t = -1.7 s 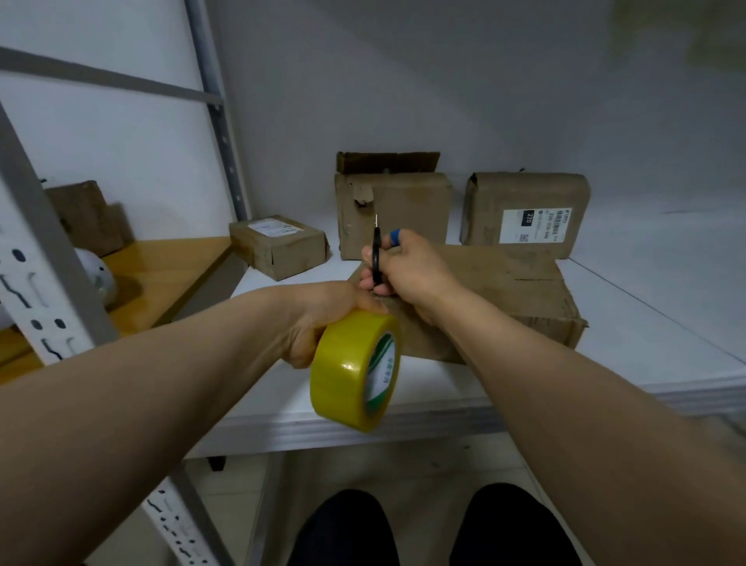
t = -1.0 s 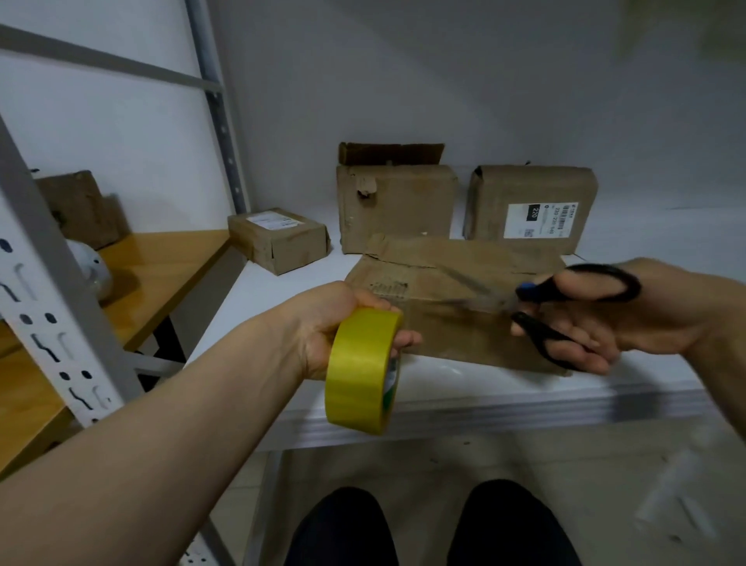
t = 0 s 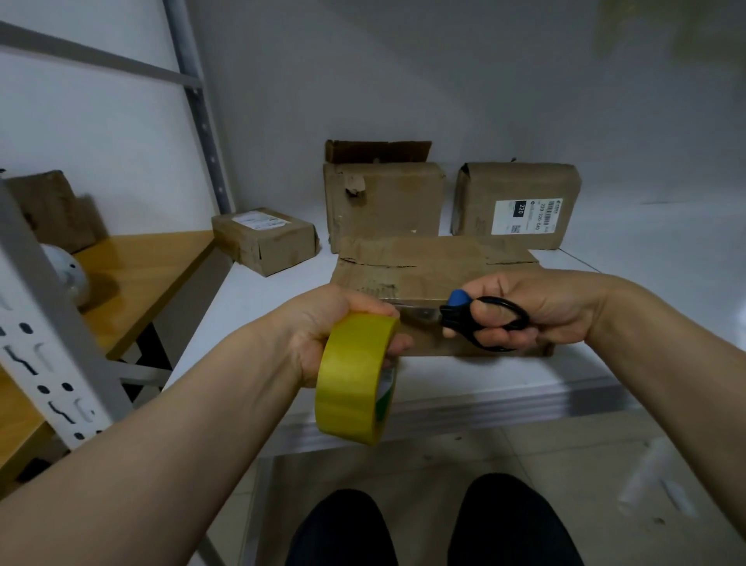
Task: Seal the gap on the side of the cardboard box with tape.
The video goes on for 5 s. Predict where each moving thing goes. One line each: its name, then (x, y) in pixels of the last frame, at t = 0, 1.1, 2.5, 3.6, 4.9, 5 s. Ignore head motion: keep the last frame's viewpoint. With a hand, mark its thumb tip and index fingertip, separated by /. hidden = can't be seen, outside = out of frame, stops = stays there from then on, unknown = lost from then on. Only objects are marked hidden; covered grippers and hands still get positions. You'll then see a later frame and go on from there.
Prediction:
yellow packing tape roll: (356, 377) (301, 344) (457, 412) (452, 223) (432, 227) (422, 227)
black-handled scissors: (449, 315) (374, 285) (517, 307) stops
flat taped cardboard box: (436, 288) (457, 291) (374, 307) stops
left hand: (400, 321)/(402, 320) (348, 265)/(360, 279) (505, 306)/(515, 325) (410, 102)/(419, 95) (366, 207)/(354, 194) (347, 210)/(340, 208)
right hand: (477, 313)/(451, 336) (379, 314)/(387, 265) (515, 287)/(523, 276) (417, 151)/(413, 154) (352, 206)/(364, 211) (343, 208)/(352, 210)

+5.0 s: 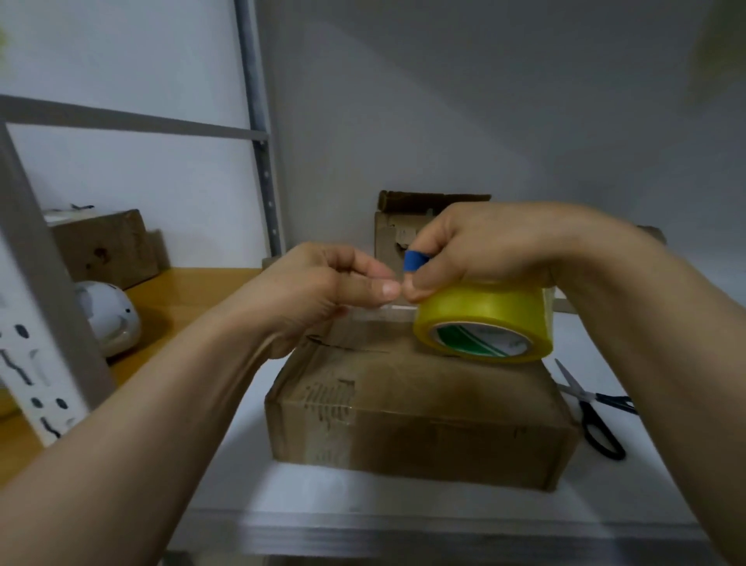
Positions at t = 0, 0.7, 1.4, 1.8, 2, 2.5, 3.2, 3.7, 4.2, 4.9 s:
yellow packing tape roll: (484, 321) (451, 320) (509, 315) (501, 316) (503, 316) (504, 319) (506, 322) (511, 320) stops
flat taped cardboard box: (420, 399) (420, 399) (420, 399) (420, 399) (420, 399) (420, 399) (429, 396) (433, 384) (435, 389) (438, 387)
left hand: (399, 295)/(391, 287) (297, 275)/(289, 284) (275, 329)/(277, 337) (280, 339)/(284, 346) (285, 352)/(289, 362) (301, 363)/(304, 360) (369, 406)/(341, 297) (376, 343)/(362, 273) (396, 336)/(384, 292) (416, 351)/(398, 311)
right hand: (395, 292)/(404, 292) (453, 316)/(452, 302) (500, 306)/(458, 256) (493, 309)/(453, 267) (494, 309)/(457, 266) (494, 312)/(453, 265) (492, 321)/(472, 282) (505, 313)/(482, 267) (508, 303)/(476, 269) (528, 300)/(481, 258)

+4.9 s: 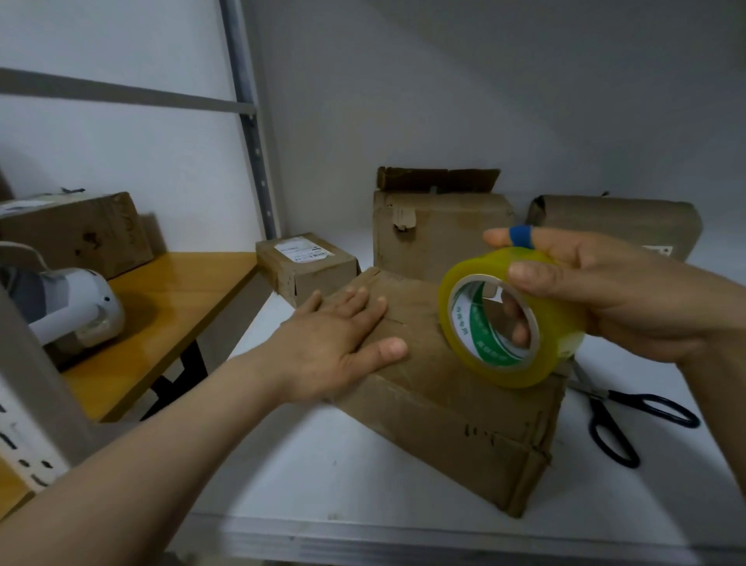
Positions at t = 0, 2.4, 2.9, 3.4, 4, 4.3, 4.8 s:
yellow packing tape roll: (511, 317) (665, 470) (643, 486) (654, 482) (537, 19) (521, 35) (564, 159)
flat taped cardboard box: (431, 383) (473, 363) (480, 356) (476, 345) (472, 278) (462, 279) (474, 314)
left hand: (401, 346)/(390, 298) (473, 304)/(477, 301) (625, 440)/(558, 358) (538, 420)/(579, 338) (510, 182)/(495, 130) (496, 208)/(479, 158) (468, 180)/(432, 171)
right hand: (525, 293)/(478, 240) outside/(679, 447) (669, 431)/(608, 432) (722, 450)/(607, 426) outside outside (598, 46)/(535, 98)

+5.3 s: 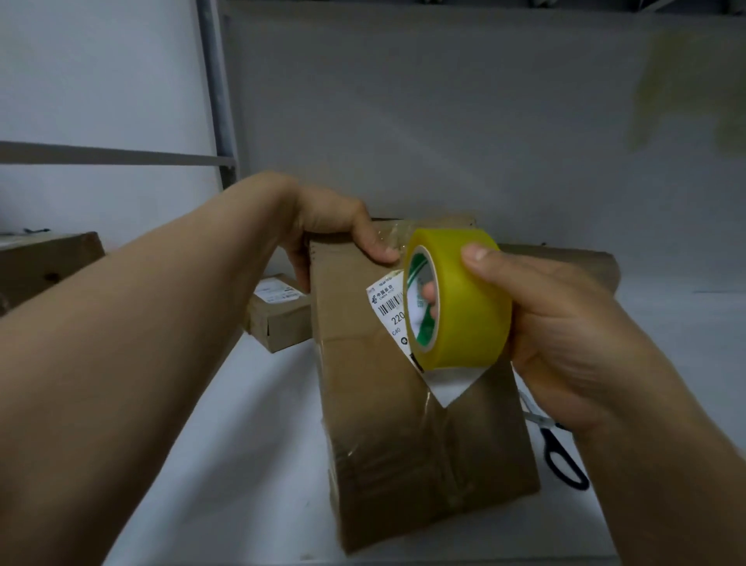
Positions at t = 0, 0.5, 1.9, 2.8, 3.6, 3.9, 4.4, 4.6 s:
yellow packing tape roll: (457, 299) (420, 337) (408, 350) outside outside outside (567, 141) (482, 143)
flat taped cardboard box: (417, 385) (398, 412) (399, 444) (403, 434) (422, 461) (421, 448) (473, 417) (454, 396)
left hand: (395, 271)/(375, 274) (361, 300)/(344, 323) (380, 363)/(397, 347) (390, 348)/(401, 339) outside/(510, 448) (435, 549)/(493, 435) (437, 287)/(468, 277) (440, 265)/(445, 238)
right hand: (473, 260)/(435, 278) (436, 268)/(405, 311) (408, 291)/(404, 323) (568, 495)/(529, 513) outside outside (609, 38)/(509, 99) (486, 42)/(445, 111)

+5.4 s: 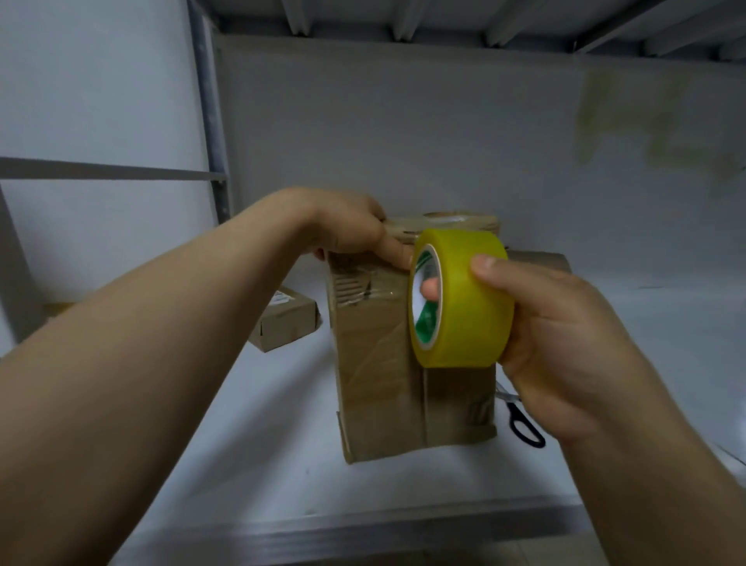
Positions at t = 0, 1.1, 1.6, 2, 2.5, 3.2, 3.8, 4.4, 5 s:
yellow packing tape roll: (460, 298) (435, 317) (403, 304) (394, 299) (385, 333) (387, 336) (376, 337) (372, 338) (363, 364)
black-handled scissors: (514, 405) (514, 405) (514, 405) (514, 405) (514, 405) (507, 408) (483, 299) (438, 276) (448, 317)
flat taped cardboard box: (414, 344) (381, 318) (389, 307) (390, 303) (393, 300) stops
left hand: (420, 265)/(392, 246) (391, 220)/(362, 228) (396, 232)/(375, 272) (412, 257)/(414, 260) (410, 272)/(405, 283) (411, 283)/(409, 292) (399, 285)/(402, 293) (399, 285)/(400, 293) (400, 319)/(398, 325)
right hand: (481, 273)/(440, 279) (458, 296)/(430, 289) (417, 296)/(401, 283) (395, 211)/(401, 191) (386, 228)/(391, 206) (533, 426)/(524, 404) (488, 335)/(488, 309) (441, 290)/(448, 290) (458, 347)/(452, 327)

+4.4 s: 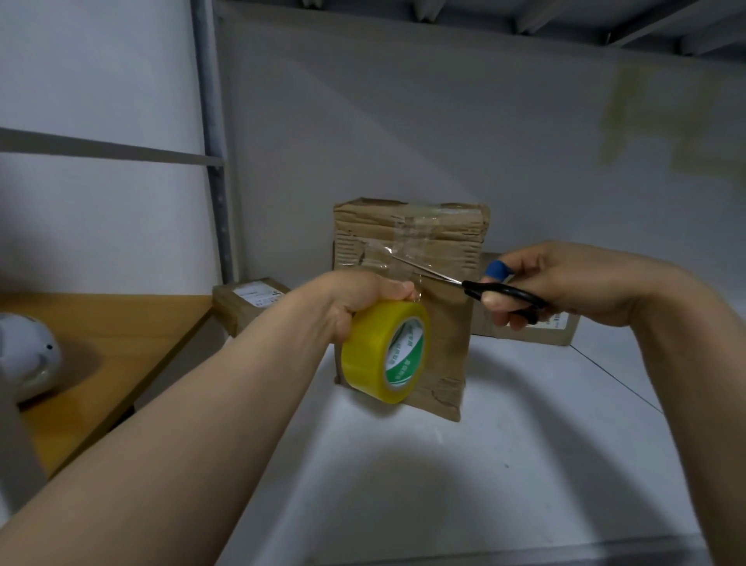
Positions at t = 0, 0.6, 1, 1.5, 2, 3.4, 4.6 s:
yellow packing tape roll: (385, 351) (373, 380) (328, 398) (303, 407) (319, 410) (262, 421) (281, 342)
black-handled scissors: (470, 287) (468, 329) (477, 366) (428, 533) stops
flat taped cardboard box: (408, 303) (408, 303) (408, 303) (408, 303) (407, 310) (406, 348) (365, 401)
left hand: (418, 293)/(418, 302) (417, 331)/(413, 336) (378, 354)/(363, 351) (358, 353)/(341, 343) (366, 354)/(365, 359) (311, 348)/(309, 363) (295, 266)/(301, 281)
right hand: (478, 306)/(478, 303) (489, 371)/(478, 344) (505, 391)/(486, 361) (408, 277)/(429, 260) (395, 262)/(434, 206) (477, 382)/(461, 337) (431, 396)/(431, 367)

